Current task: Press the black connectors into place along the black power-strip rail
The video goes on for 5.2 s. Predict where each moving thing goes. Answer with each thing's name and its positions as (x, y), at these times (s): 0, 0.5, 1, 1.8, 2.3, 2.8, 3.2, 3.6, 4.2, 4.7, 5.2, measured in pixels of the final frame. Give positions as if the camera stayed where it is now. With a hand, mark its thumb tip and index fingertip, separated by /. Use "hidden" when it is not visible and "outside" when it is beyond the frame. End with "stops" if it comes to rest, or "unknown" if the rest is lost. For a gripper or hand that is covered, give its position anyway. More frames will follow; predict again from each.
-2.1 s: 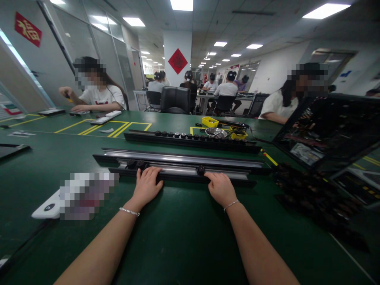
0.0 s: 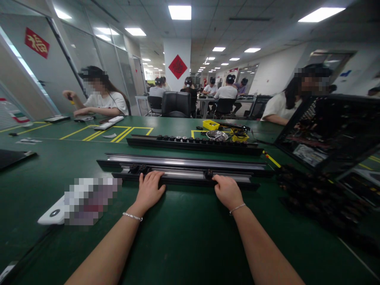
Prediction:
black socket connector: (209, 174) (211, 175) (211, 175) (213, 174) (216, 174) (215, 175) (217, 174) (219, 175) (223, 175) (224, 175) (228, 175)
right hand: (218, 184)/(212, 181) (221, 183)/(214, 181) (225, 190)/(215, 179) (226, 188)/(216, 180) (229, 188)/(219, 180) (231, 188)/(219, 179) (232, 188)/(221, 180) (234, 188)/(223, 180) (238, 188)/(226, 180) (240, 188)/(227, 180) (243, 188)/(231, 180)

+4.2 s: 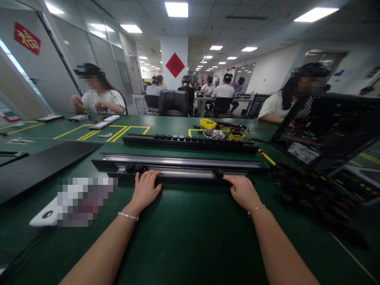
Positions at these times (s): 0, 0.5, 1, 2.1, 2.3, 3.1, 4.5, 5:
black socket connector: (219, 173) (220, 173) (224, 174) (230, 174) (231, 174) (235, 174) (240, 175) (243, 175)
right hand: (234, 186)/(223, 178) (236, 186)/(224, 178) (239, 186)/(228, 179) (243, 185)/(234, 180) (242, 185)/(235, 180) (232, 175)/(235, 169) (236, 175)/(239, 171) (238, 175)/(241, 171)

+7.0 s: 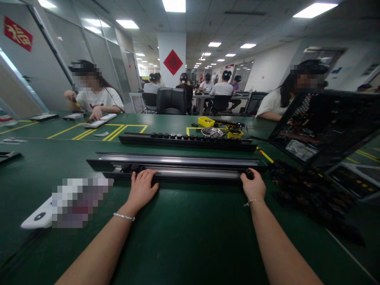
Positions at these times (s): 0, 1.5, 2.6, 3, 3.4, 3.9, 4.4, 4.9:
black socket connector: (249, 174) (269, 178) hidden hidden hidden hidden hidden hidden
black socket connector: (137, 168) (137, 168) (139, 168) (139, 168) (140, 168) (142, 169) (143, 169) (146, 170)
left hand: (156, 182)/(157, 172) (156, 182)/(157, 172) (146, 173)/(139, 164) (146, 173)/(140, 165) (147, 173)/(143, 166) (146, 173)/(145, 167) (147, 174)/(147, 168) (150, 175)/(150, 170)
right hand: (243, 174)/(248, 170) (261, 179)/(267, 176) (227, 173)/(225, 167) stops

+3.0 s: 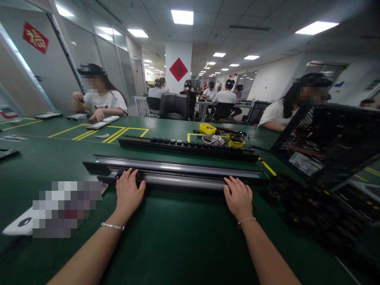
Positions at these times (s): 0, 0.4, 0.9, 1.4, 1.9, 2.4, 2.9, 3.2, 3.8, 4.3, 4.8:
black socket connector: (135, 174) (136, 174) (138, 176) (139, 175) (142, 176) (143, 176) (144, 175) (145, 174) (148, 175) (150, 175) (151, 175)
left hand: (142, 180)/(136, 170) (142, 180)/(140, 172) (142, 180)/(141, 173) (142, 181)/(143, 174) (145, 183)/(147, 176) (146, 181)/(134, 169) (145, 184)/(140, 171) (141, 188)/(139, 172) (141, 189)/(142, 173) (143, 189)/(146, 173) (145, 190)/(148, 174)

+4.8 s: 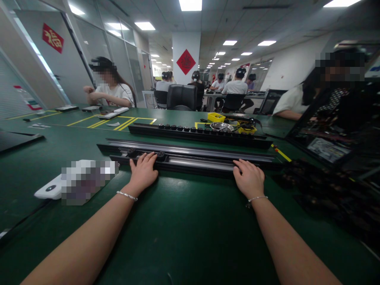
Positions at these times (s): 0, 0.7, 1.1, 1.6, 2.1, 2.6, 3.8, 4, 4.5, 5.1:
black socket connector: (160, 157) (162, 157) (165, 157) (167, 157) (169, 158) (170, 158) (172, 158) (172, 157) (174, 158) (180, 159)
left hand: (154, 169)/(157, 155) (157, 169)/(158, 156) (157, 169)/(160, 156) (158, 170)/(162, 157) (159, 170)/(163, 159) (160, 171)/(165, 159) (175, 168)/(168, 158) (174, 168)/(169, 158) (174, 167)/(170, 158) (175, 169)/(174, 157)

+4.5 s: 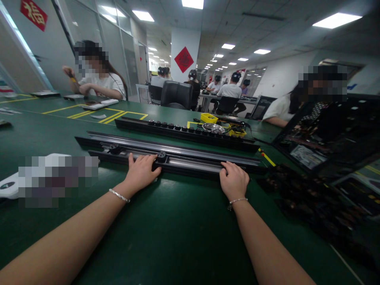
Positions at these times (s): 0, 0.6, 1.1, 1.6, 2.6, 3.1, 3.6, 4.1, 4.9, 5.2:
black socket connector: (161, 157) (167, 158) (169, 159) (172, 158) (173, 158) (177, 160) (179, 160) (181, 160) (184, 161) (185, 161)
left hand: (160, 167)/(157, 156) (161, 168)/(161, 156) (162, 170)/(163, 157) (165, 172)/(166, 157) (171, 171)/(168, 159) (173, 172)/(172, 158) stops
right hand: (225, 169)/(221, 163) (225, 169)/(221, 163) (225, 169)/(221, 163) (225, 170)/(221, 164) (224, 169)/(221, 164) (214, 171)/(214, 160) (189, 177)/(183, 165) (192, 178)/(185, 165) (193, 177)/(186, 166) (194, 175)/(188, 167)

